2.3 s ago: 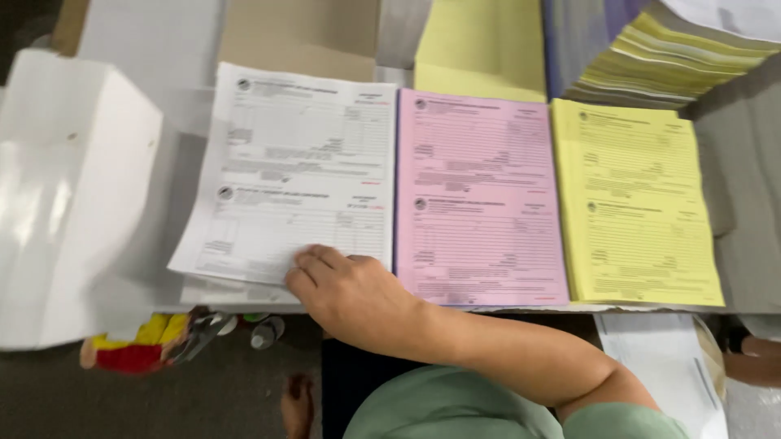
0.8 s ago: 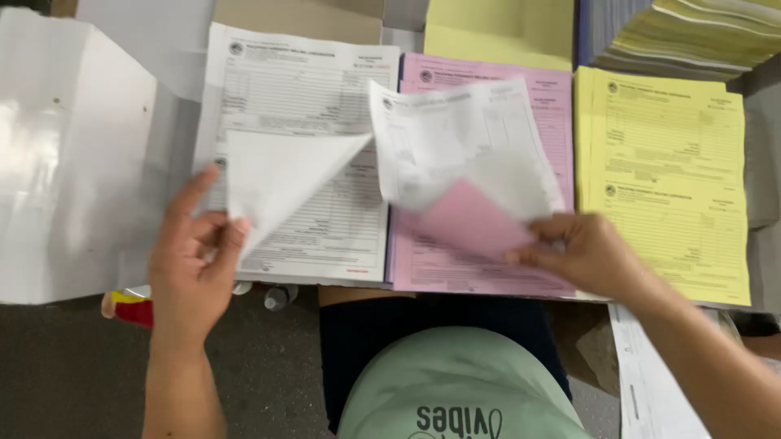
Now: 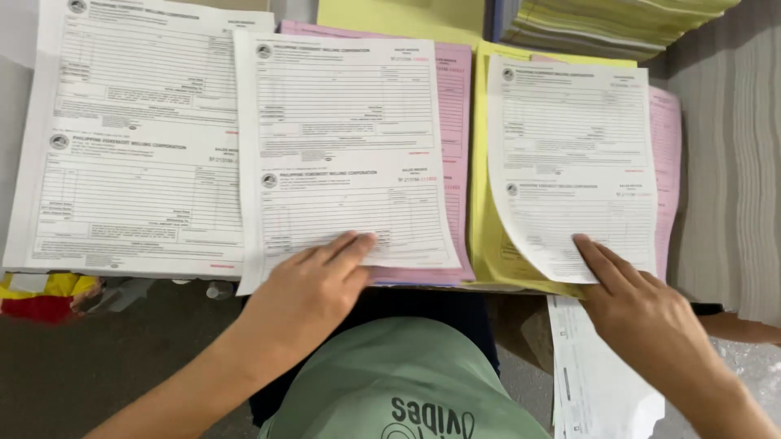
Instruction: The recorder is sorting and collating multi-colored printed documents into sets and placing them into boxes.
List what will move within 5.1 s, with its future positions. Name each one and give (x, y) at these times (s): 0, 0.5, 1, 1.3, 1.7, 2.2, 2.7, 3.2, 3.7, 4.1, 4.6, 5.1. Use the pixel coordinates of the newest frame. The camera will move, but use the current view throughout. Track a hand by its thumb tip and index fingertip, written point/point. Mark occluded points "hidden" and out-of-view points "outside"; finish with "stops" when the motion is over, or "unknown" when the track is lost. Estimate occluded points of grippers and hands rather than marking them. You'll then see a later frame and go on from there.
collated bundle of white, pink and yellow forms: (576, 171) (565, 182) (636, 184) (726, 175) (646, 156) (580, 157) (584, 171) (591, 173) (599, 176) (607, 179) (590, 170) (778, 102)
white printed form: (345, 159) (353, 160) (346, 89) (430, 102) (464, 172) (469, 170) hidden hidden hidden hidden hidden hidden
white printed form: (140, 140) (140, 140) (140, 140) (140, 140) (140, 140) (140, 140) (140, 140) (153, 136) (160, 143) (353, 156) (343, 143) (448, 92)
pink printed form: (454, 159) (416, 262) (376, 153) (520, 100) hidden hidden hidden hidden hidden hidden hidden hidden
pink printed form: hidden hidden (372, 161) (372, 161) (372, 161) (372, 161) (372, 161) (372, 161) (372, 161) (372, 161) (420, 235) (649, 43)
left hand: (352, 285)/(351, 274) (354, 278)/(353, 270) (327, 205)/(316, 171) (434, 213)/(500, 161) (544, 285)/(544, 264) (544, 253)/(544, 257) (175, 314)/(141, 244) (138, 275)/(144, 249) (136, 263)/(109, 247) (358, 297)/(361, 283) (352, 257)/(335, 256) (489, 247)/(540, 193)
right hand: (585, 294)/(586, 270) (598, 292)/(608, 289) (696, 271)/(699, 263) (751, 280)/(752, 259) (593, 283)/(580, 255) (579, 291)/(582, 266) (612, 252)/(610, 251) unknown

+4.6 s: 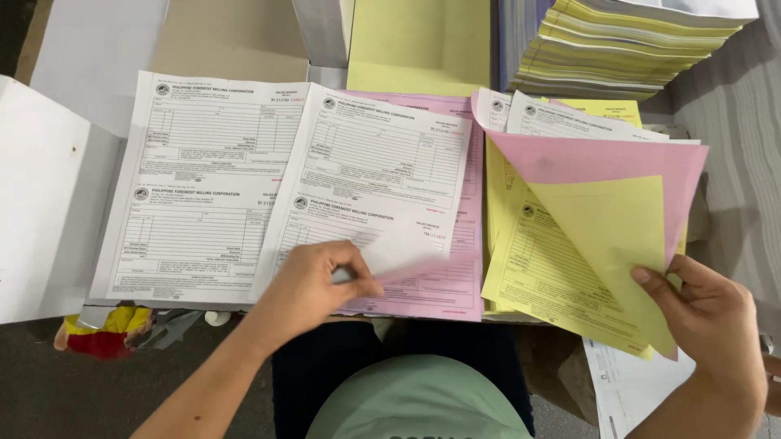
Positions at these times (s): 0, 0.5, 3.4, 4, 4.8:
collated bundle of white, pink and yellow forms: (604, 207) (778, 142) hidden (614, 191) (585, 180)
white printed form: (372, 189) (452, 149) hidden hidden hidden
white printed form: (201, 189) (201, 189) (211, 147) (395, 202) (432, 116)
pink printed form: (439, 268) (622, 105) hidden hidden hidden
pink printed form: hidden hidden (397, 187) (490, 208) (482, 138)
left hand: (378, 287)/(364, 286) (495, 278)/(536, 232) (222, 236)/(207, 205) (423, 307)/(416, 303) (441, 228)/(468, 185)
right hand: (642, 273)/(646, 261) outside unknown

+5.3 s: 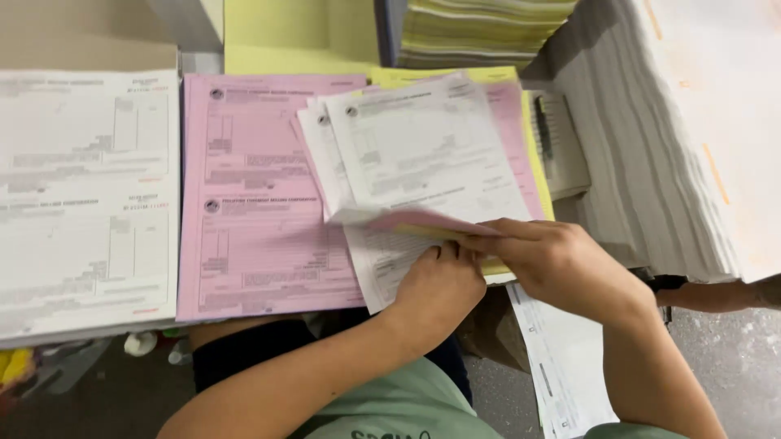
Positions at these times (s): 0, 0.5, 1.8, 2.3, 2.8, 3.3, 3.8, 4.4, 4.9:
collated bundle of white, pink and yellow forms: (427, 159) (428, 156) hidden (477, 167) (490, 164) (501, 145) (504, 161) (503, 158) (498, 144)
white printed form: (390, 259) (384, 240) hidden hidden hidden hidden hidden hidden hidden
white printed form: (85, 201) (85, 201) (84, 207) (216, 205) (226, 206) (122, 190) (122, 190) (122, 190) (157, 160)
pink printed form: (262, 201) (262, 201) (262, 201) (262, 201) (315, 187) outside (311, 229) (294, 214) (293, 229)
left hand: (454, 276)/(456, 255) (458, 267)/(457, 265) (35, 303)/(32, 290) (283, 321)/(280, 295) (272, 307)/(272, 301) outside (342, 352)/(349, 322) (267, 341)/(260, 322) (17, 156)/outside
right hand: (515, 250)/(491, 247) (506, 251)/(480, 227) unknown

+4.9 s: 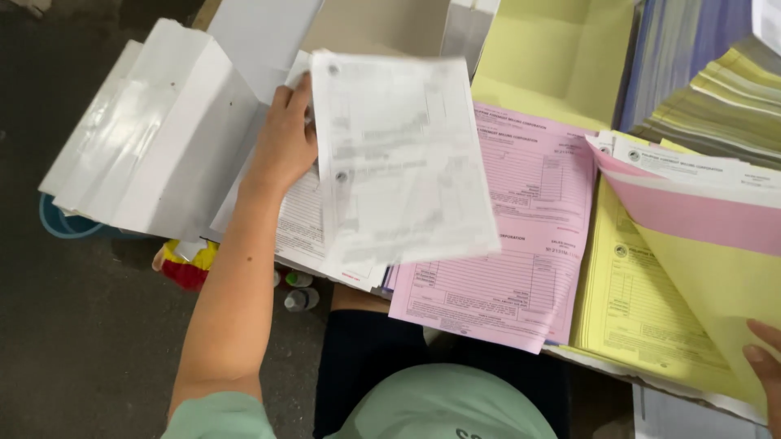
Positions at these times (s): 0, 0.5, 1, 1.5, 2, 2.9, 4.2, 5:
collated bundle of white, pink and yellow forms: (708, 244) (711, 250) (733, 265) outside outside (746, 227) hidden (731, 244)
white printed form: (403, 159) (408, 149) (484, 218) (506, 199) (677, 254) (638, 307) hidden hidden
white printed form: hidden (310, 171) (310, 171) (310, 171) (310, 171) (310, 171) (323, 167) (358, 177)
pink printed form: (494, 262) (494, 262) (494, 262) (514, 252) (537, 207) hidden hidden hidden
left hand: (312, 125)/(307, 71) (450, 252)/(443, 193) (500, 319)/(546, 311) (479, 280)/(479, 276) (719, 366)/(770, 354) (680, 379)/(686, 364) (374, 276)/(365, 233) (377, 256)/(405, 224)
right hand: (749, 348)/(751, 332) (741, 347)/(736, 334) (743, 351)/(750, 337) outside outside outside/(772, 320) unknown

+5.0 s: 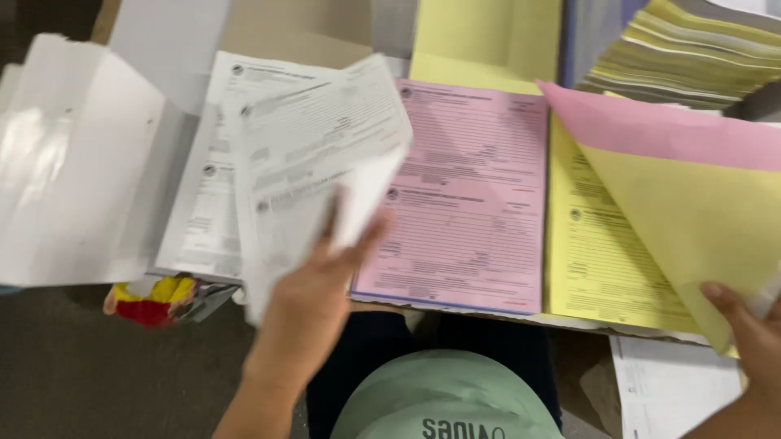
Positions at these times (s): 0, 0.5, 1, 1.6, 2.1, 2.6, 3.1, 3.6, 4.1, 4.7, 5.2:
collated bundle of white, pink and yellow forms: (683, 195) (679, 213) (683, 213) (769, 193) (659, 194) (646, 185) (649, 182) (663, 183) (676, 185) (677, 195) (720, 191)
white printed form: (317, 177) (414, 204) (426, 210) (364, 156) (514, 260) (515, 248) hidden hidden hidden hidden hidden
white printed form: hidden (283, 176) (283, 176) (283, 176) (283, 176) (283, 176) (283, 176) (290, 167) (301, 160) (470, 191) (475, 95)
pink printed form: (464, 195) (464, 195) (516, 317) (471, 145) hidden hidden hidden hidden hidden hidden hidden
pink printed form: hidden hidden hidden (460, 191) (460, 191) (460, 191) (460, 191) (460, 191) (460, 191) (460, 191) (476, 164)
left hand: (346, 261)/(369, 226) (463, 325)/(454, 306) (465, 327)/(458, 318) (458, 245)/(473, 215) (604, 313)/(613, 295) (633, 302)/(619, 291) (559, 330)/(566, 319) (293, 279)/(295, 262) (307, 228)/(302, 193) (483, 308)/(480, 303) (421, 209)/(403, 165)
right hand: (709, 288)/(725, 273) (702, 296)/(724, 280) (703, 298)/(722, 282) outside (727, 306)/(705, 287) (679, 328)/(674, 281) (673, 290)/(682, 275) unknown

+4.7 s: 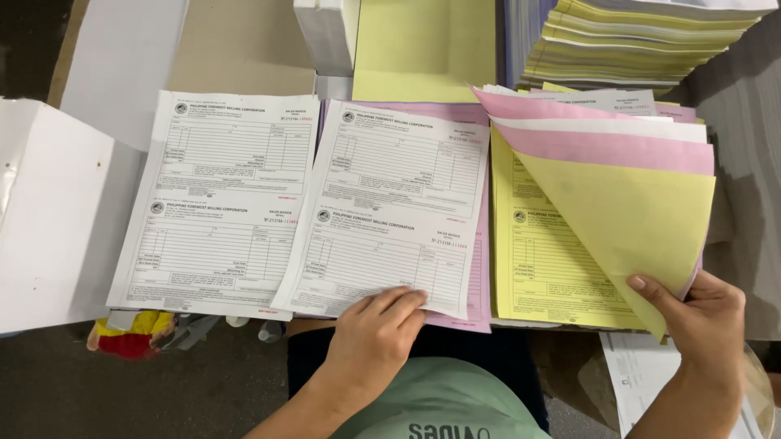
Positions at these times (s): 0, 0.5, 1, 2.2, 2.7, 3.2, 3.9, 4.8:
collated bundle of white, pink and yellow forms: (616, 189) (634, 188) outside (606, 182) (609, 179) (611, 176) (601, 192) outside
white printed form: (390, 210) (366, 122) (522, 219) hidden hidden hidden hidden hidden
white printed form: (220, 201) (220, 201) (220, 201) (220, 201) (246, 223) (267, 193) (394, 207) (532, 180)
pink printed form: (478, 262) (372, 189) (630, 225) hidden hidden hidden hidden hidden
pink printed form: hidden (388, 217) (388, 217) (388, 217) (388, 217) (388, 217) (388, 217) (674, 209)
left hand: (418, 323)/(416, 318) (319, 239)/(296, 198) (550, 306)/(567, 280) (304, 264)/(291, 244) (253, 325)/(254, 306) (288, 277)/(298, 248) (423, 315)/(420, 303) (556, 282)/(584, 254)
right hand: (639, 277)/(645, 272) (663, 261)/(729, 212) outside (640, 279)/(669, 247) unknown

